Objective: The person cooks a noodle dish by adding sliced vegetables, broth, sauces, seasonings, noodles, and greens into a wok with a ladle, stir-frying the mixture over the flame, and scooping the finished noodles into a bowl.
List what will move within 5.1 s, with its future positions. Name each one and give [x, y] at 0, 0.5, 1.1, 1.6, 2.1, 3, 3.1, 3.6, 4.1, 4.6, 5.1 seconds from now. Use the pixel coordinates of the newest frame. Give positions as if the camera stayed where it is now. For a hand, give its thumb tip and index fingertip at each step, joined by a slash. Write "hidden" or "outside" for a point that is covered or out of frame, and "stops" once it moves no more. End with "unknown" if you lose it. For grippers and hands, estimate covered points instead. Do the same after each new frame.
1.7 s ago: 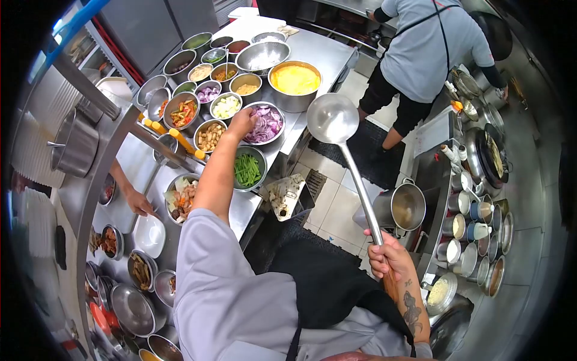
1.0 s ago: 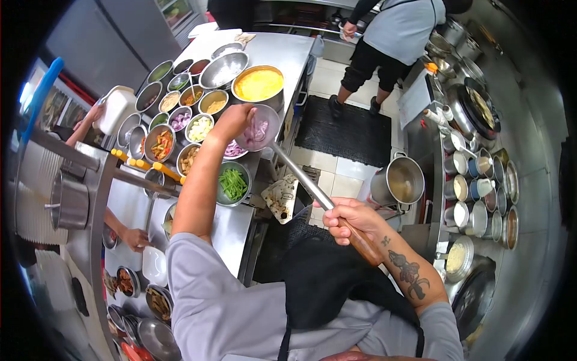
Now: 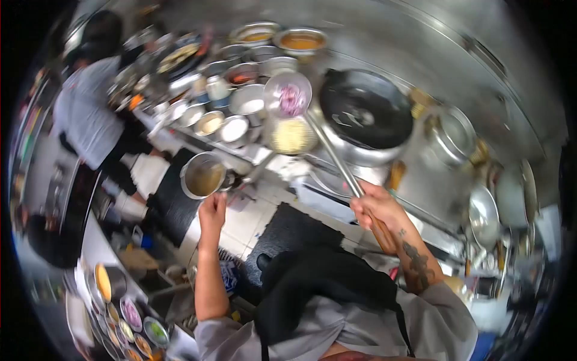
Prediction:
long steel ladle with wooden handle: [330, 149] [387, 130] [396, 137] [397, 143] [388, 129] [391, 130] [384, 130] [389, 129] [384, 130] [405, 112] [422, 140]
handful of sliced red onion: [290, 99] [366, 110] [363, 113] [356, 119] [356, 119] [362, 114] [362, 116] [363, 110] [360, 106] hidden hidden
small steel bowl: outside outside outside outside [170, 356] [188, 194] [222, 144] [321, 66] [333, 63] [362, 75] [348, 71]
pile of chopped vegetables and meat: outside outside outside outside [171, 357] [186, 197] [217, 150] [312, 78] [326, 77] [365, 108] [365, 118]
left hand: [224, 197]/[222, 202] [357, 237]/[358, 231] [373, 240]/[377, 231] [290, 240]/[285, 234] [179, 359]/[182, 357] [186, 226]/[182, 219] [209, 176]/[206, 169] [295, 84]/[298, 82] [311, 76]/[313, 77] [352, 87]/[353, 84] [335, 89]/[333, 91]
right hand: [356, 204]/[346, 189] [396, 167]/[398, 154] [402, 170]/[404, 154] [408, 174]/[406, 160] [403, 155]/[401, 153] [397, 163]/[396, 158] [395, 167]/[394, 162] [396, 165]/[399, 154] [388, 166]/[389, 164] [401, 140]/[400, 140] [419, 191]/[424, 180]

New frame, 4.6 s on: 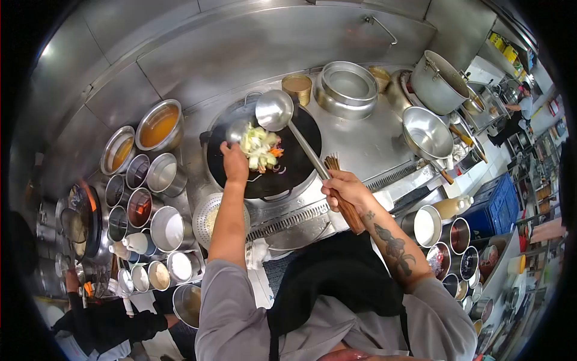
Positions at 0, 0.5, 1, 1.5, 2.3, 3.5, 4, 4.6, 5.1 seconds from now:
long steel ladle with wooden handle: [308, 150] [337, 147] [328, 152] [258, 186] [140, 223] [185, 158] [324, 148] [216, 301] [204, 311]
small steel bowl: [238, 135] [225, 154] outside outside hidden hidden hidden outside outside
left hand: [237, 149]/[236, 144] [226, 173]/[227, 176] outside outside outside [291, 359]/outside [287, 340]/[283, 338] [294, 359]/[298, 360] outside
right hand: [325, 182]/[323, 181] [369, 194]/[365, 179] [354, 190]/[347, 180] [296, 214]/[288, 208] [163, 236]/[165, 236] [204, 158]/[201, 163] [349, 177]/[344, 163] [287, 317]/[273, 313] [224, 313]/[223, 309]

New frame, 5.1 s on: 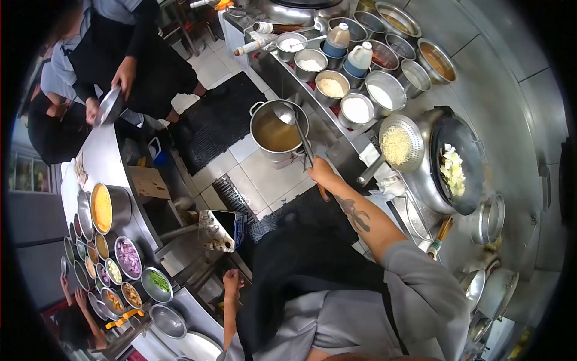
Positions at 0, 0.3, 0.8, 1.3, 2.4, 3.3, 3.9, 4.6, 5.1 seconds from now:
long steel ladle with wooden handle: [303, 142] [292, 150] [310, 148] [342, 159] [479, 222] [471, 217] [484, 193] [483, 164] [489, 154]
small metal spoon: [297, 43] [297, 43] [297, 43] [297, 43] hidden hidden hidden hidden [312, 58]
left hand: [237, 269]/[239, 270] [237, 280]/[238, 279] [241, 263]/[243, 264] [249, 244]/[253, 247] [401, 268]/[409, 259] [346, 212]/[343, 211] [321, 41]/[318, 35] [286, 24]/[284, 24] [305, 45]/[301, 49]
right hand: [311, 165]/[314, 163] [295, 169]/[296, 170] [319, 171]/[318, 172] [363, 188]/[352, 185] [467, 249]/[468, 243] [446, 246]/[448, 242] [458, 211]/[459, 211] [457, 188]/[459, 187] [463, 178]/[466, 176]

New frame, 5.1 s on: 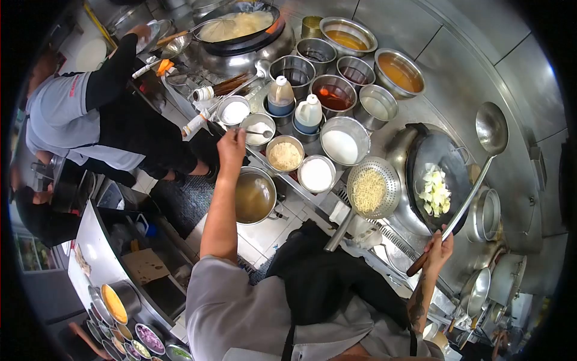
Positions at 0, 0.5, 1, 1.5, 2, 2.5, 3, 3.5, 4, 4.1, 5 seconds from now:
long steel ladle with wooden handle: [470, 197] [472, 196] [461, 178] [344, 160] [323, 165] [399, 168] [403, 175] [395, 185] [364, 206] [362, 207] [407, 211]
small metal spoon: [255, 133] [258, 125] [254, 132] [238, 138] [233, 134] [266, 144] [292, 152] [286, 156] [266, 145] [271, 145] [322, 173]
left hand: [240, 129]/[238, 132] [249, 125]/[248, 127] [238, 130]/[240, 133] [215, 137]/[218, 139] [222, 131]/[221, 134] [282, 142]/[278, 142] [284, 146]/[281, 147] [273, 149]/[272, 151] [256, 144]/[258, 147] [262, 146]/[261, 147] [314, 169]/[311, 169]
right hand: [439, 232]/[443, 226] [441, 232]/[445, 226] [430, 231]/[432, 221] [363, 228]/[357, 214] [358, 221]/[342, 210] [411, 238]/[401, 219] [412, 245]/[404, 229] [406, 253]/[398, 237] [379, 259]/[373, 248] [380, 260]/[372, 249] [412, 264]/[406, 253]

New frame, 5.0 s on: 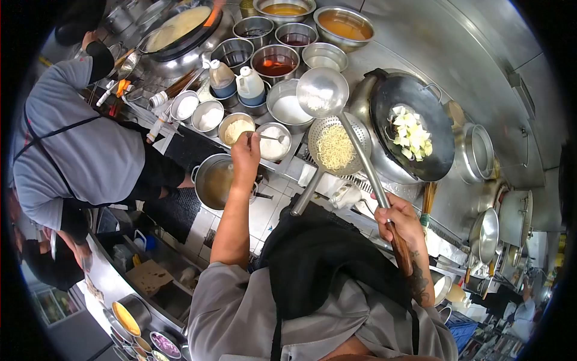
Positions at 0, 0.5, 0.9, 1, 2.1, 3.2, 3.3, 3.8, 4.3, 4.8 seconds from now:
long steel ladle with wooden handle: [361, 152] [347, 166] [325, 88] [317, 73] [267, 25] [434, 100] [436, 137] [429, 174] [441, 183] [444, 177]
small metal spoon: [270, 138] [240, 124] [257, 139] [256, 138] stops
sauce bottle with white cap and blue label: [250, 87] [250, 87] [250, 87] [250, 87] [250, 87] [250, 84] [252, 84] [253, 83] [257, 52] [393, 80]
left hand: [257, 135]/[256, 136] [227, 123]/[228, 124] [244, 133]/[243, 137] [240, 132]/[240, 134] [232, 259]/[223, 254] [264, 97]/[237, 79] [265, 97]/[238, 80] [268, 91]/[246, 79] [276, 59]/[247, 40] [400, 103]/[394, 64]
right hand: [382, 211]/[373, 200] [375, 220]/[365, 208] [355, 131]/[341, 126] [336, 103]/[326, 100] [270, 38]/[271, 40] [423, 163]/[429, 144] [426, 189]/[435, 172] [424, 193]/[421, 192] [431, 207]/[430, 204] [439, 201]/[437, 202]

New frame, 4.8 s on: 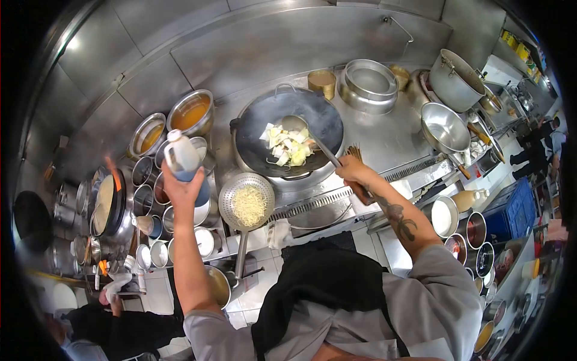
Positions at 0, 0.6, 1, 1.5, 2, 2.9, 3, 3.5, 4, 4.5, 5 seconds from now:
long steel ladle with wooden handle: [325, 150] [333, 143] [322, 143] [328, 131] [175, 172] [147, 203] [141, 201] [140, 198] [208, 151] [321, 133] [339, 133]
sauce bottle with white cap and blue label: [185, 161] [243, 152] [250, 149] [158, 196] [155, 216] [163, 219] stops
brown-stained sauce bottle with blue label: [147, 226] [147, 226] [147, 226] [147, 226] [147, 226] [146, 224] [146, 224] [141, 223] [99, 206] [198, 135] [245, 138]
left hand: [201, 168]/[174, 154] [247, 162]/[241, 138] [255, 163]/[241, 145] [165, 195]/[147, 195] [162, 215]/[148, 214] [153, 226]/[135, 232] [153, 224]/[135, 230] [146, 221]/[135, 226] [105, 201]/[86, 204] [208, 149]/[188, 129] [254, 143]/[251, 117]
right hand: [340, 170]/[340, 172] [356, 170]/[349, 168] [350, 174]/[342, 165] [346, 165]/[342, 153] [200, 192]/[194, 184] [159, 208]/[162, 208] [156, 207]/[158, 207] [155, 203]/[155, 204] [234, 177]/[228, 172] [339, 164]/[338, 152] [361, 167]/[351, 156]

